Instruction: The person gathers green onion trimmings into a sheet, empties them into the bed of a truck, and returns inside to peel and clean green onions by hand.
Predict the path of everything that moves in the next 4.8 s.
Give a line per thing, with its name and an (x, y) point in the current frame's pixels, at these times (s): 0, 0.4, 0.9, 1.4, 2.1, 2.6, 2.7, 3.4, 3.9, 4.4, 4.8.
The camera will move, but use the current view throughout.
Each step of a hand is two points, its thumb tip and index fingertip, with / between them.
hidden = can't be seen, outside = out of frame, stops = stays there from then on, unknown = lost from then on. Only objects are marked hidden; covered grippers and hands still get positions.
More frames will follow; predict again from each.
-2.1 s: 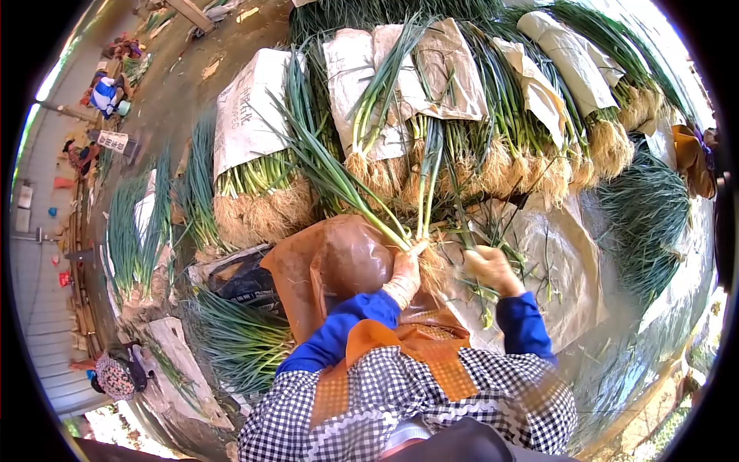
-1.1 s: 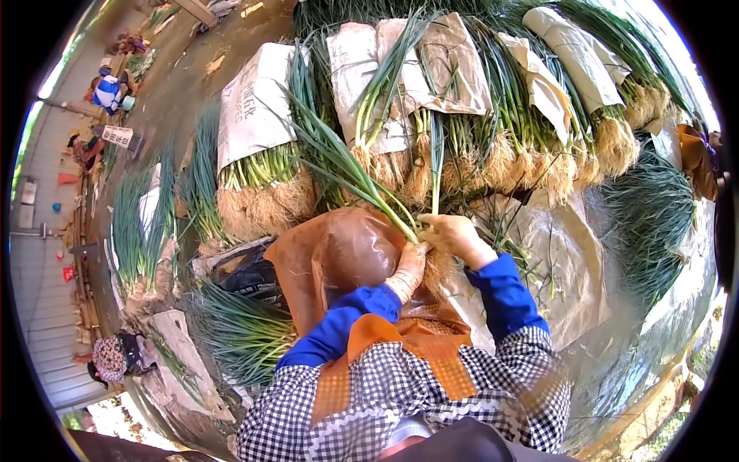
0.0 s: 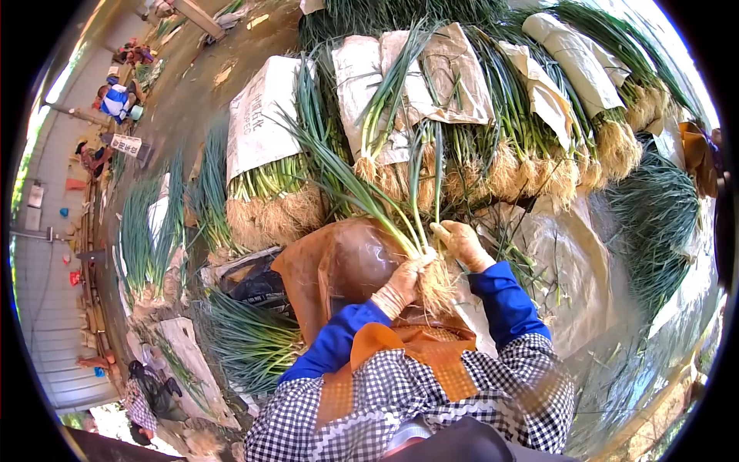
bunch of green onions: (381, 213) (384, 213) (226, 228) (259, 198) (356, 205) (366, 214) (366, 213) (357, 213) (358, 214) (354, 212) (314, 190)
single green onion: hidden hidden hidden hidden (413, 140) (414, 164) (420, 163) (412, 167) (399, 170) (398, 166) hidden
left hand: (426, 256)/(433, 252) (425, 268)/(431, 269) (223, 289)/(230, 290) (312, 203)/(310, 191) (427, 226)/(428, 223) (421, 235)/(424, 231) (421, 237)/(424, 236) (418, 238)/(420, 236) (419, 238)/(419, 235) (413, 237)/(420, 233) (346, 214)/(358, 207)
right hand: (436, 226)/(439, 231) (439, 190)/(435, 188) (439, 182)/(445, 183) (402, 145)/(405, 149) (422, 175)/(428, 180) (499, 248)/(504, 246) (479, 237)/(478, 233) (456, 251)/(465, 250) (416, 226)/(429, 236) (411, 231)/(421, 233) (386, 152)/(401, 154)

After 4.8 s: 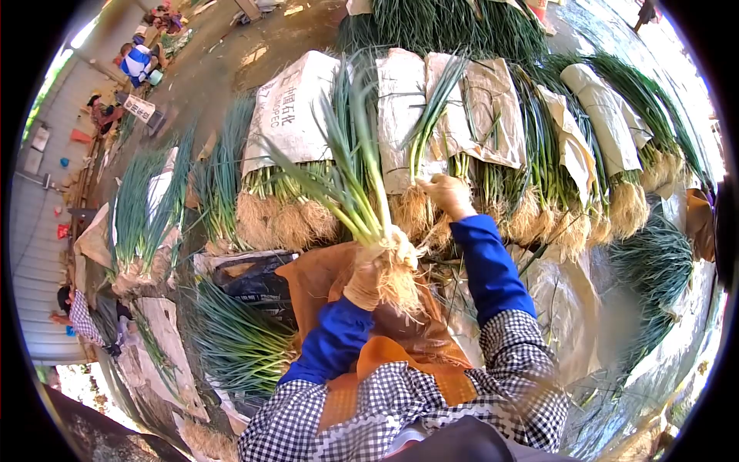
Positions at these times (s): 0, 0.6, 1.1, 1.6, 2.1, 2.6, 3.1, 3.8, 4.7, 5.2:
bunch of green onions: (360, 210) (389, 242) (388, 242) (394, 228) (395, 236) (410, 230) (379, 213) (412, 240) stops
small clump of green onions: (424, 133) (449, 193) (461, 201) (459, 194) (464, 202) hidden hidden hidden hidden hidden
leafy clump of green onions: hidden hidden hidden hidden hidden (463, 189) (494, 173) (464, 208) (466, 221) (465, 223)
left hand: (390, 242)/(402, 237) (444, 274)/(446, 270) (439, 269)/(441, 268) (444, 277)/(441, 273) (441, 273)/(444, 268) (444, 273)/(449, 267) (412, 261)/(423, 246) (457, 286)/(458, 279) (450, 278)/(455, 265) (448, 278)/(452, 270)
right hand: (424, 179)/(436, 184) (456, 225)/(451, 229) (500, 280)/(500, 285) (447, 233)/(447, 246) (493, 276)/(494, 274) (454, 229)/(459, 235) (498, 223)/(495, 213) (454, 241)/(467, 243) (489, 277)/(492, 280) (476, 249)/(472, 257)

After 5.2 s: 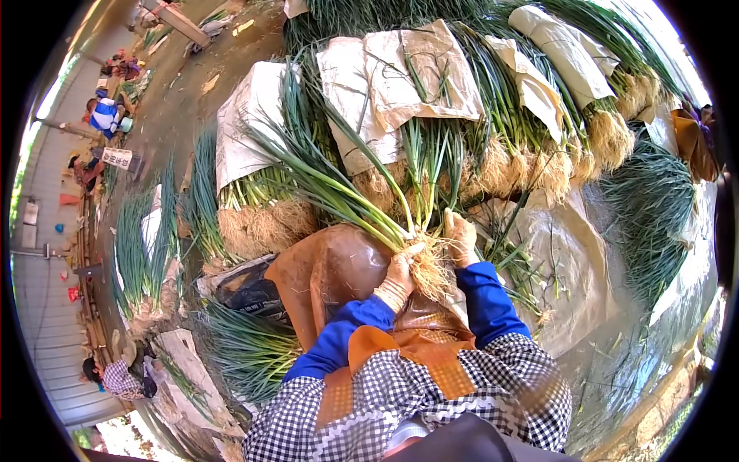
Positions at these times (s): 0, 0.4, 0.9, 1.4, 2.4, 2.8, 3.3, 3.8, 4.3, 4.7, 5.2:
leafy clump of green onions: (427, 187) (425, 187) (426, 171) (426, 179) (423, 183) (428, 185) (428, 184) (427, 183) (434, 185) hidden hidden
left hand: (420, 246)/(423, 237) (413, 241)/(417, 231) (422, 246)/(421, 237) (425, 249)/(421, 236) (419, 256)/(422, 248) (421, 254)/(424, 242) (421, 259)/(426, 237) (417, 256)/(423, 240) (423, 265)/(430, 250) (422, 269)/(431, 254) (409, 264)/(416, 257)
right hand: (446, 211)/(446, 220) (472, 253)/(473, 267) (411, 207)/(421, 213) (440, 201)/(438, 204) (422, 231)/(428, 232) (491, 244)/(496, 244) (487, 257)/(490, 262) (430, 238)/(431, 237) (450, 215)/(441, 220) (437, 228)/(428, 224) (447, 190)/(446, 185)

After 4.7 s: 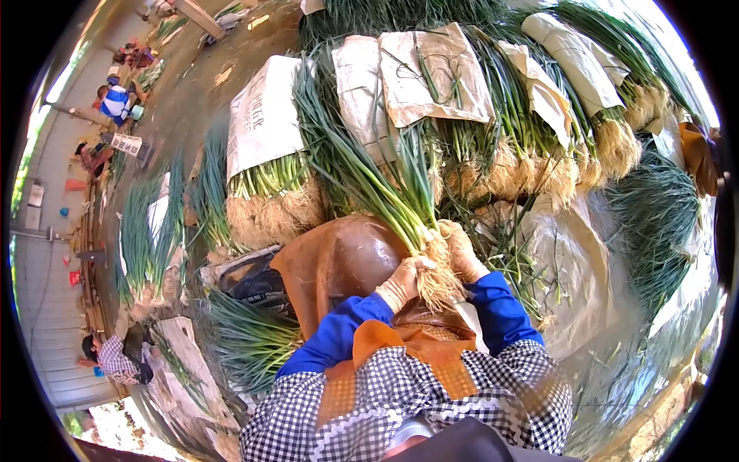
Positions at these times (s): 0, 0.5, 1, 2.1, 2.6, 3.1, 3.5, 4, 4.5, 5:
bunch of green onions: (395, 208) (390, 208) (310, 179) (382, 215) (378, 207) (344, 197) (380, 215) stops
thin green onion: hidden hidden (460, 139) (452, 177) (445, 183) hidden hidden hidden hidden hidden
green onion stalks: hidden hidden hidden hidden hidden (433, 152) (435, 176) (437, 193) (433, 192) (436, 187)
left hand: (428, 264)/(438, 250) (415, 258)/(422, 252) (339, 222)/(345, 198) (430, 250)/(434, 245) (419, 248)/(426, 237) (397, 231)/(402, 215) (435, 253)/(445, 244) (433, 253)/(435, 240) stops
right hand: (445, 225)/(436, 221) (456, 189)/(455, 184) (455, 160)/(469, 157) (449, 206)/(457, 218) (497, 239)/(503, 242) (433, 188)/(431, 187) (442, 203)/(439, 212) (495, 230)/(505, 238) (487, 237)/(486, 250) (430, 227)/(431, 230)

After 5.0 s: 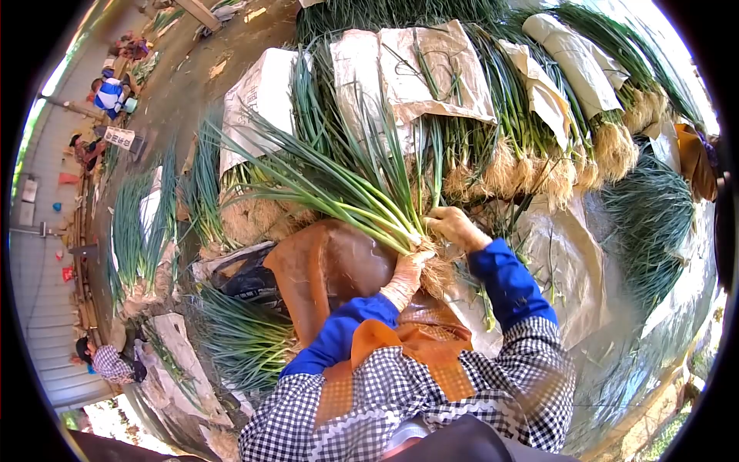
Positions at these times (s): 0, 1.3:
right hand: (428, 225)/(429, 229) (443, 228)/(442, 237)

